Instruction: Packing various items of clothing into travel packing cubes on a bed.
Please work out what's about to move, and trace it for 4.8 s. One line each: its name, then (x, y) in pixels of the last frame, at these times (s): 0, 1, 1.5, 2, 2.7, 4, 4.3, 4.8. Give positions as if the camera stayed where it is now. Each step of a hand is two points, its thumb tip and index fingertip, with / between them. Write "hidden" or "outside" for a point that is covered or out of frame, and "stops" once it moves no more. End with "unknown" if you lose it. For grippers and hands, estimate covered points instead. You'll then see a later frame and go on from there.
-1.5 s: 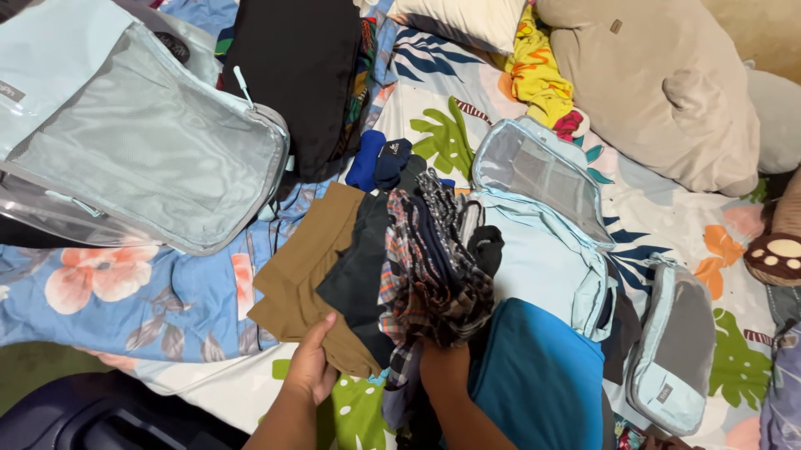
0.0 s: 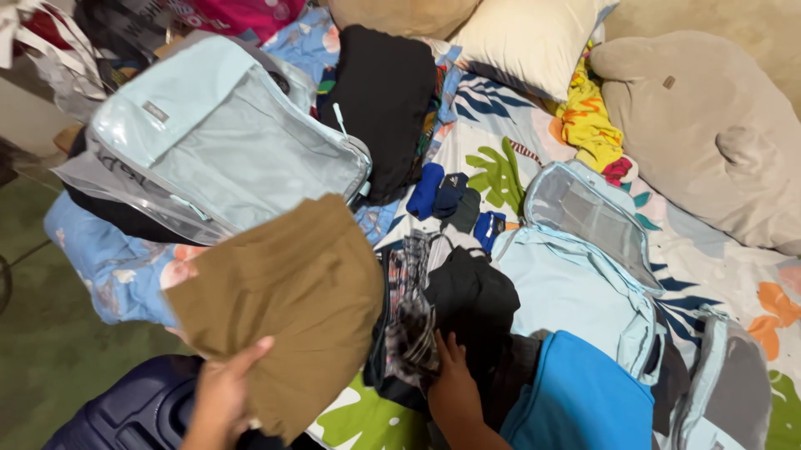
brown shorts: (285, 306) (561, 367) (477, 382) (498, 368) (459, 209) (418, 288) stops
mint green shorts: hidden hidden (609, 419) (628, 432) (549, 412) (620, 329) (585, 281) (532, 309)
stack of black and plaid shorts: (444, 312) (410, 303) (410, 303) (410, 303) (410, 303) hidden hidden hidden
left hand: (265, 346)/(269, 336) (494, 348)/(502, 356) (445, 361)/(420, 325) outside/(546, 401) (468, 292)/(481, 237) (583, 383)/(584, 348) (504, 281)/(492, 275) (495, 281)/(490, 276)

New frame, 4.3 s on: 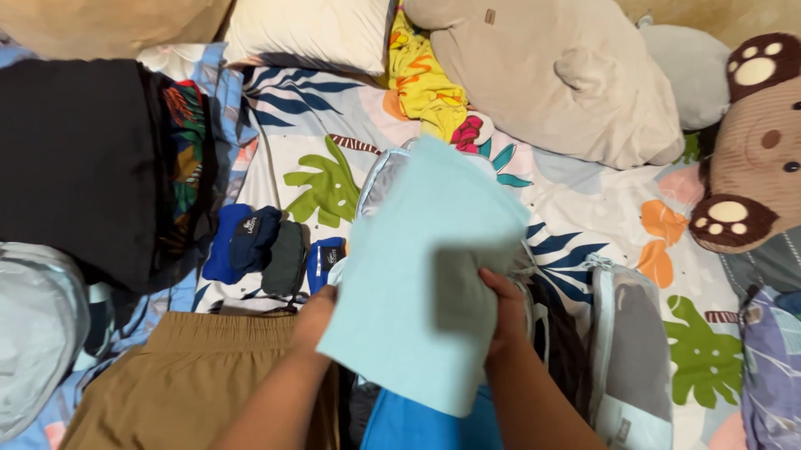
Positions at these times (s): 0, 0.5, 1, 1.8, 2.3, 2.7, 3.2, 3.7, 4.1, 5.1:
mint green shorts: (423, 275) (390, 317) (391, 291) (393, 280) (393, 280) (388, 286) (383, 300) (383, 306) (387, 310) (387, 294)
medium light blue packing cube: (390, 194) (390, 194) (440, 305) (433, 298) (438, 313) (432, 312) (419, 307) (428, 315) (433, 319) (416, 298)
left hand: (349, 298)/(339, 292) (344, 297)/(341, 292) (340, 313)/(325, 312) (325, 297)/(319, 288) (358, 323)/(323, 312) (346, 326)/(327, 324) (338, 335)/(319, 333) (340, 239)/(338, 237) (351, 233)/(357, 251) (374, 267)/(343, 228)
right hand: (480, 275)/(454, 265) (423, 324)/(412, 311) (420, 299)/(427, 278) (405, 365)/(443, 334) outside/(463, 432) (392, 371)/(384, 315) (395, 373)/(383, 346) (358, 280)/(388, 240) (373, 288)/(390, 254) (430, 275)/(456, 255)

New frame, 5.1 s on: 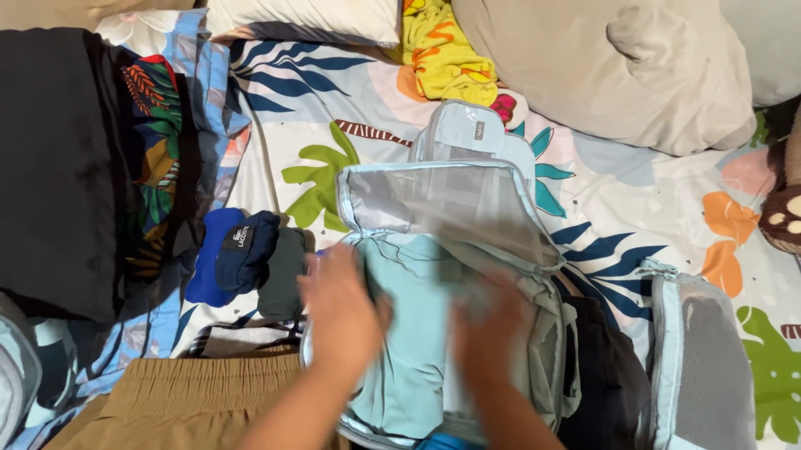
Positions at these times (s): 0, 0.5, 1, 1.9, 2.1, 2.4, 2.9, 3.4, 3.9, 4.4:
brown shorts: (188, 406) (188, 406) (188, 406) (188, 406) (188, 406) (188, 406) (188, 406) (213, 426) (195, 447) outside
mint green shorts: (403, 331) (389, 316) (405, 311) (405, 311) (405, 311) (398, 297) stops
cream folded garment: hidden hidden hidden hidden hidden hidden hidden outside outside (338, 420)
medium light blue packing cube: (438, 337) (454, 315) (444, 315) (464, 306) (459, 322) (452, 321) stops
left hand: (387, 297)/(350, 250) (441, 360)/(439, 300) (521, 301)/(516, 276) (336, 352)/(310, 347) (328, 347)/(306, 341) (330, 358)/(313, 349) (254, 385)/(245, 377) outside outside outside
right hand: (452, 302)/(484, 279) (603, 314)/(616, 302) (600, 326)/(616, 338) (517, 406)/(519, 403) (479, 394)/(479, 380) (354, 374)/(338, 341) (330, 378)/(327, 340) outside (318, 440)/(325, 409) (393, 395)/(392, 386)

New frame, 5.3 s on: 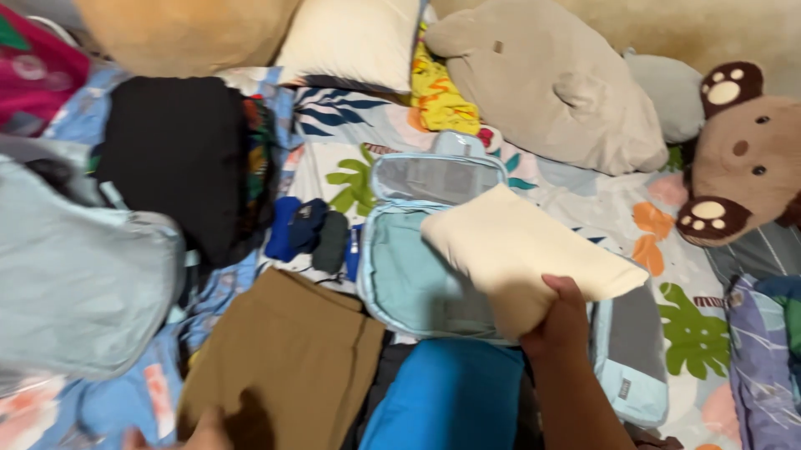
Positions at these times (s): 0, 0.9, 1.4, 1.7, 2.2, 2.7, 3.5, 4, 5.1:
brown shorts: (282, 369) (282, 369) (282, 369) (282, 369) (282, 369) (282, 369) (292, 360) (298, 339) (419, 269)
cream folded garment: (526, 256) (485, 272) (488, 274) (488, 267) (490, 262) (490, 259) stops
medium light blue packing cube: (438, 273) (431, 282) (457, 252) (447, 268) (448, 271) (455, 266) (458, 254) stops
right hand: (548, 276)/(537, 253) (519, 268)/(528, 266) (533, 212)/(537, 211) (526, 292)/(544, 285) (543, 324)/(529, 338) (545, 317)/(540, 332) (334, 362)/(357, 358) (325, 336)/(339, 295) (420, 309)/(417, 313)

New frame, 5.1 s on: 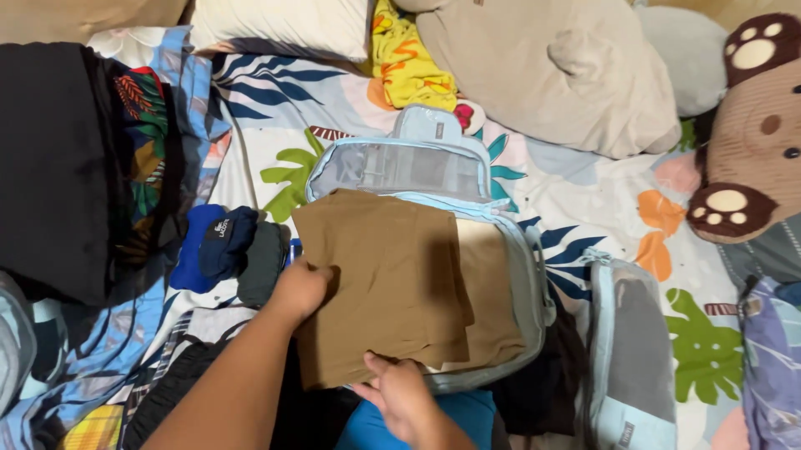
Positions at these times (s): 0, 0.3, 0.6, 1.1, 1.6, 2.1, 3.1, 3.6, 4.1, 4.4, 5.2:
brown shorts: (379, 288) (374, 289) (377, 286) (373, 291) (385, 292) (371, 293) (365, 286) (365, 283) (370, 264) stops
bright blue folded garment: (432, 423) (432, 423) (432, 423) (432, 423) (432, 423) (432, 423) (432, 423) (432, 423) (432, 423) (432, 423) (406, 439)
medium light blue packing cube: (432, 290) (418, 298) (418, 292) (407, 291) (411, 283) (406, 286) (400, 295) (402, 285) (413, 277) stops
left hand: (327, 273)/(325, 263) (305, 309)/(286, 297) (304, 309)/(292, 320) (306, 307)/(286, 311) (315, 207)/(311, 205) (302, 318)/(283, 311) (454, 320)/(440, 262) (454, 313)/(445, 261) (386, 413)/(381, 350) outside/(244, 412) outside
right hand: (376, 350)/(375, 351) (363, 377)/(356, 341) (355, 358)/(315, 315) (325, 318)/(317, 287) (319, 290)/(323, 245) (319, 345)/(315, 287) (507, 314)/(536, 309) (519, 319)/(542, 310) outside/(439, 390) outside/(410, 438) outside/(470, 432)

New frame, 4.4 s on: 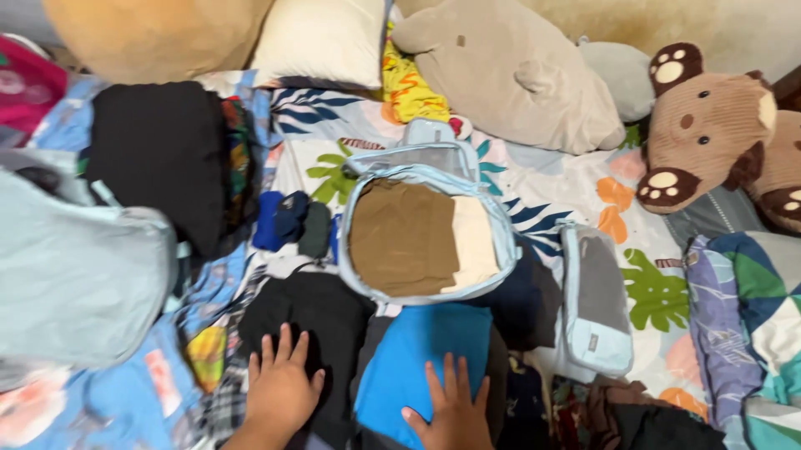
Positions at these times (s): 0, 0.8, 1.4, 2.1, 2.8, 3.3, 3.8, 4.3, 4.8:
bright blue folded garment: (423, 369) (424, 377) (427, 357) (459, 286) (456, 239) stops
medium light blue packing cube: (425, 235) (425, 235) (425, 235) (425, 235) (410, 244) (412, 240) (418, 235) (416, 232) (420, 228)
left hand: (323, 375)/(307, 333) (370, 416)/(362, 380) (351, 367)/(366, 387) (424, 260)/(424, 249) (469, 274)/(451, 221) (468, 282)/(468, 242) (479, 249)/(476, 226) (484, 220)/(480, 191) (481, 224)/(477, 195)
right hand: (403, 413)/(430, 361) (427, 394)/(477, 352) (462, 342)/(455, 325) (498, 281)/(496, 248) (509, 259)/(517, 270) (499, 270)/(499, 290) (508, 243)/(517, 255) (511, 193)/(512, 202) (505, 216)/(512, 213)

